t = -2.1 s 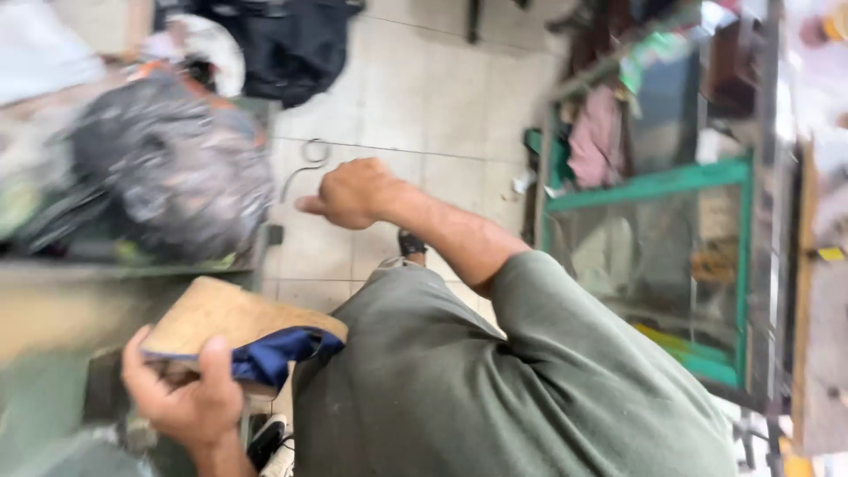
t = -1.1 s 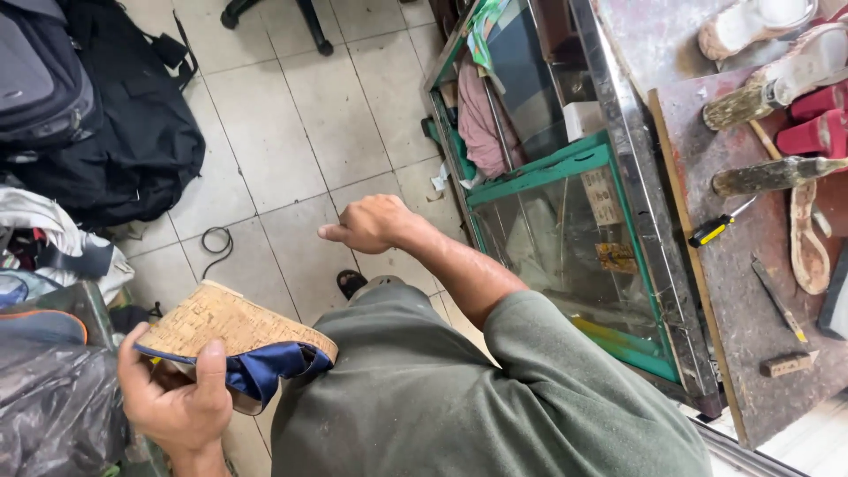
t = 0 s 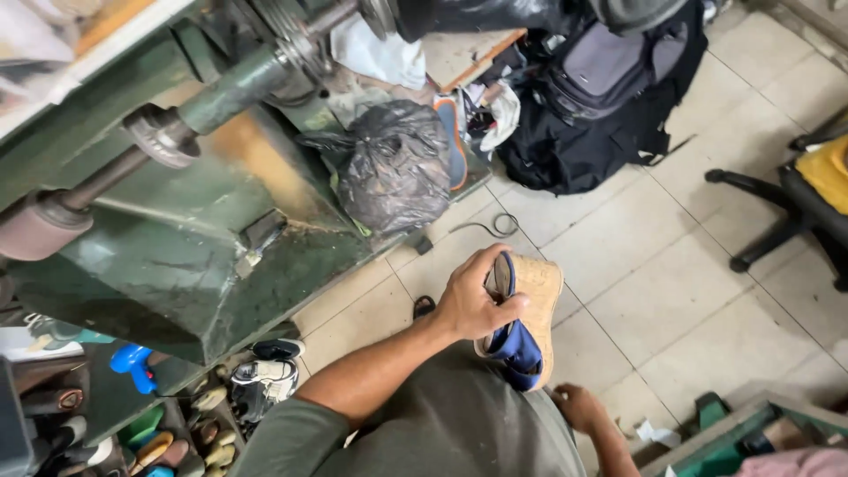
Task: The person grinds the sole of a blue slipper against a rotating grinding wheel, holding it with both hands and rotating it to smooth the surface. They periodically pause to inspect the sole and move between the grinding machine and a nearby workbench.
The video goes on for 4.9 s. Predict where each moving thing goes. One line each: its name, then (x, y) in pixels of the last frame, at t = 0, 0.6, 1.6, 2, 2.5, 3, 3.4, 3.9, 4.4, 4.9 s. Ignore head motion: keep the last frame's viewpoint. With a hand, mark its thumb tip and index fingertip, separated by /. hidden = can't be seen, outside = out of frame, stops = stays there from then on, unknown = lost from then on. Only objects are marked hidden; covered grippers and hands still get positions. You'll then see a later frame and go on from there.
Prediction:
blue cork wedge sandal: (522, 318) (416, 276) (447, 274) (468, 276) (445, 322) (480, 257) (482, 272) (496, 305) (531, 403) (476, 342)
white plastic bag: (379, 53) (379, 53) (379, 53) (379, 53) (379, 53) (379, 53) (379, 53) (379, 53) (414, 60) (521, 34)
left hand: (521, 298)/(509, 248) (419, 281)/(413, 249) (458, 256)/(438, 241) (480, 264)/(455, 251) (447, 277)/(423, 278) (487, 228)/(456, 234) (498, 250)/(466, 251) (485, 282)/(456, 290) (530, 385)/(506, 393) (471, 325)/(458, 335)
right hand: (550, 391)/(553, 391) (581, 402)/(573, 391) (569, 245)/(560, 242) (568, 259)/(556, 253) (545, 216)/(543, 220) (568, 187)/(565, 189) (578, 175)/(576, 179) (456, 76)/(441, 33) (405, 59)/(418, 55) (548, 44)/(532, 39)

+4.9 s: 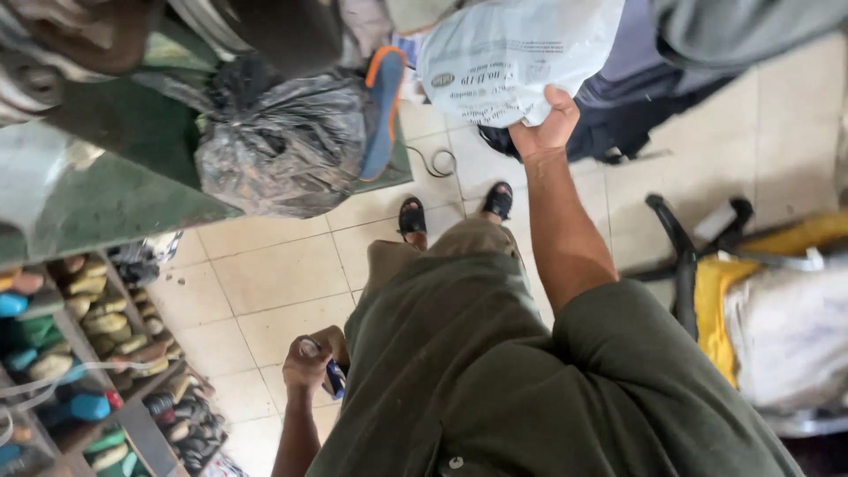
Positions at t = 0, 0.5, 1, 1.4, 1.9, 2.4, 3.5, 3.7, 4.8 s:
blue cork wedge sandal: (329, 360) (328, 302) (420, 262) (524, 247) (547, 221) (625, 218) (429, 420) (373, 451) (253, 447)
white plastic bag: (517, 56) (671, 223) (749, 226) outside hidden hidden hidden hidden hidden
left hand: (329, 344)/(316, 343) (337, 301)/(338, 301) (435, 260)/(416, 243) (534, 244)/(511, 209) (561, 214)/(544, 176) (614, 230)/(643, 190) (425, 421)/(447, 392) (368, 450)/(394, 427) (255, 450)/(249, 427)
right hand: (544, 89)/(537, 50) (660, 253)/(661, 244) (736, 239)/(732, 240) outside (628, 255)/(631, 247) (640, 305)/(646, 302) outside outside (297, 449)/(315, 429)

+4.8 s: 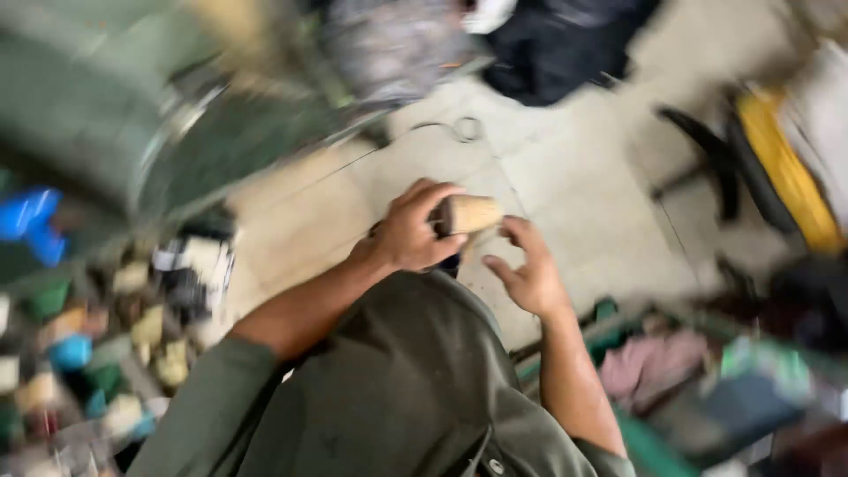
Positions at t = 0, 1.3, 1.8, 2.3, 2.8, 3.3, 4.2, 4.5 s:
blue cork wedge sandal: (461, 223) (109, 30) outside outside outside outside outside outside
left hand: (460, 235)/(458, 189) (113, 72)/(85, 40) (110, 38)/(79, 1) (122, 37)/outside (127, 26)/outside (112, 36)/outside (129, 24)/outside (134, 24)/outside
right hand: (484, 261)/(500, 222) (163, 44)/(147, 19) outside outside outside outside stops

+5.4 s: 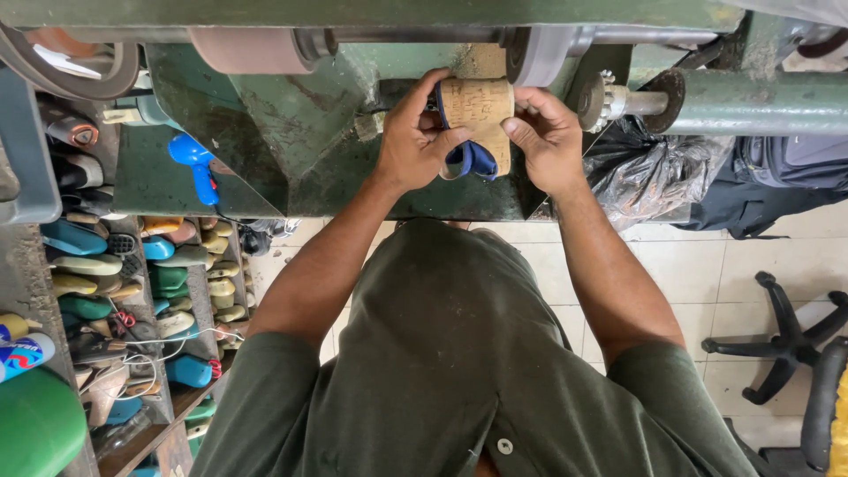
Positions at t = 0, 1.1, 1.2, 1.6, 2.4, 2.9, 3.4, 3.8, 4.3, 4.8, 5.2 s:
blue cork wedge sandal: (474, 125) (475, 139) (473, 141) (475, 148) (473, 149) (470, 158) (475, 158) (480, 156) (481, 139) (481, 165) (485, 145)
left hand: (468, 131)/(447, 73) (464, 123)/(446, 67) (464, 125)/(446, 67) (462, 106)/(455, 67) (456, 122)/(444, 68) (456, 113)/(451, 67) (455, 98)/(464, 71) (450, 84)/(454, 85) (443, 70)/(470, 92) (447, 86)/(424, 126) (444, 73)/(473, 94)
right hand: (505, 123)/(510, 92) (505, 123)/(510, 92) (505, 126)/(511, 95) (508, 112)/(506, 91) (507, 130)/(510, 102) (509, 123)/(505, 96) (516, 113)/(513, 91) (518, 104)/(511, 89) (516, 92)/(506, 90) (522, 116)/(516, 99) (520, 104)/(516, 89)

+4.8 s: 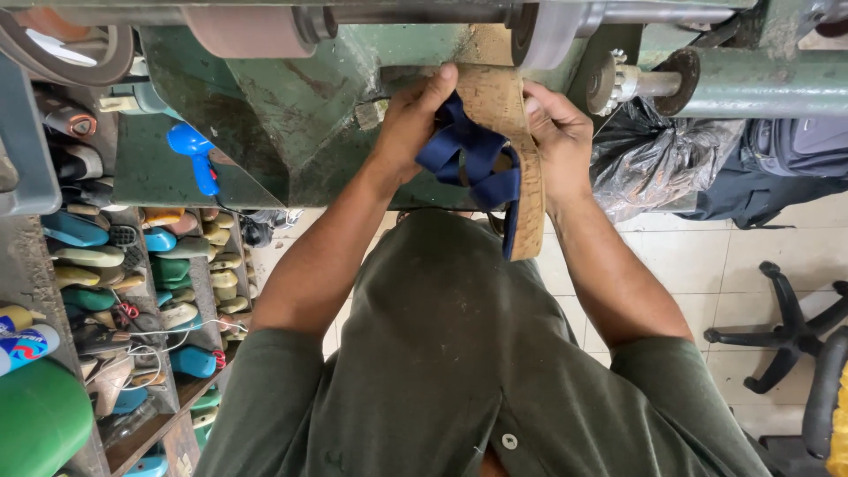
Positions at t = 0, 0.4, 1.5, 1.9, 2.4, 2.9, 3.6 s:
blue cork wedge sandal: (486, 152) (491, 132) (480, 154) (483, 148) (486, 136) (480, 158) (596, 295)
left hand: (452, 70)/(429, 112) (449, 56)/(479, 78) (453, 80)/(466, 67) (453, 64)/(455, 94) (451, 55)/(467, 70) (459, 136)/(451, 79) (572, 355)/(593, 316)
right hand: (528, 102)/(522, 84) (526, 89)/(522, 73) (522, 112)/(522, 87) (521, 100)/(517, 78) (519, 87)/(515, 72) (524, 137)/(523, 109) (563, 306)/(615, 288)

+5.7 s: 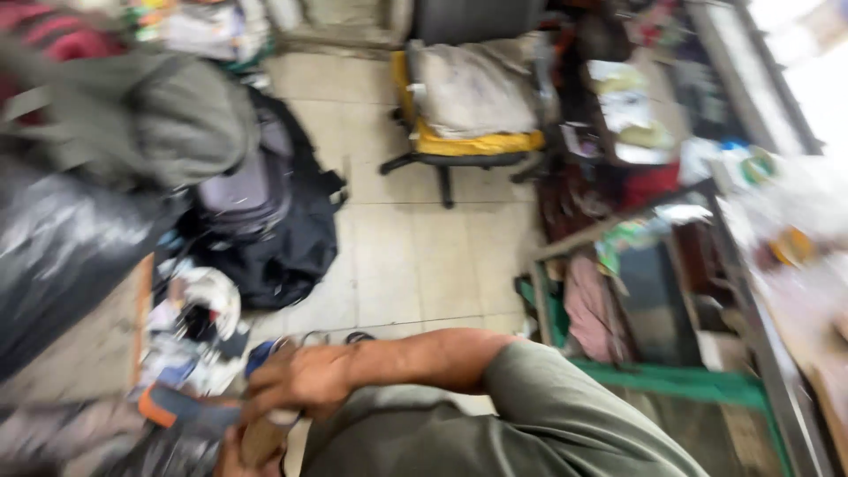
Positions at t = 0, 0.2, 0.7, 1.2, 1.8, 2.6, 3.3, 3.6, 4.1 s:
blue cork wedge sandal: (269, 417) (259, 387) (106, 450) (85, 432) (139, 427) (126, 441) (83, 432) (102, 442) (146, 447)
left hand: (230, 429)/(250, 409) (244, 416)/(236, 402) (194, 463)/(140, 459) (166, 455)/(100, 456) (181, 456)/(100, 452) outside/(94, 464) (193, 460)/(102, 466) (180, 468)/(91, 466) outside/(76, 450)
right hand: (293, 416)/(243, 419) (258, 387)/(237, 377) (150, 433)/(99, 439) (112, 424)/(58, 437) (105, 432)/(79, 412) (110, 449)/(53, 427) (124, 420)/(93, 449) (112, 455)/(54, 434) (68, 422)/(87, 412)

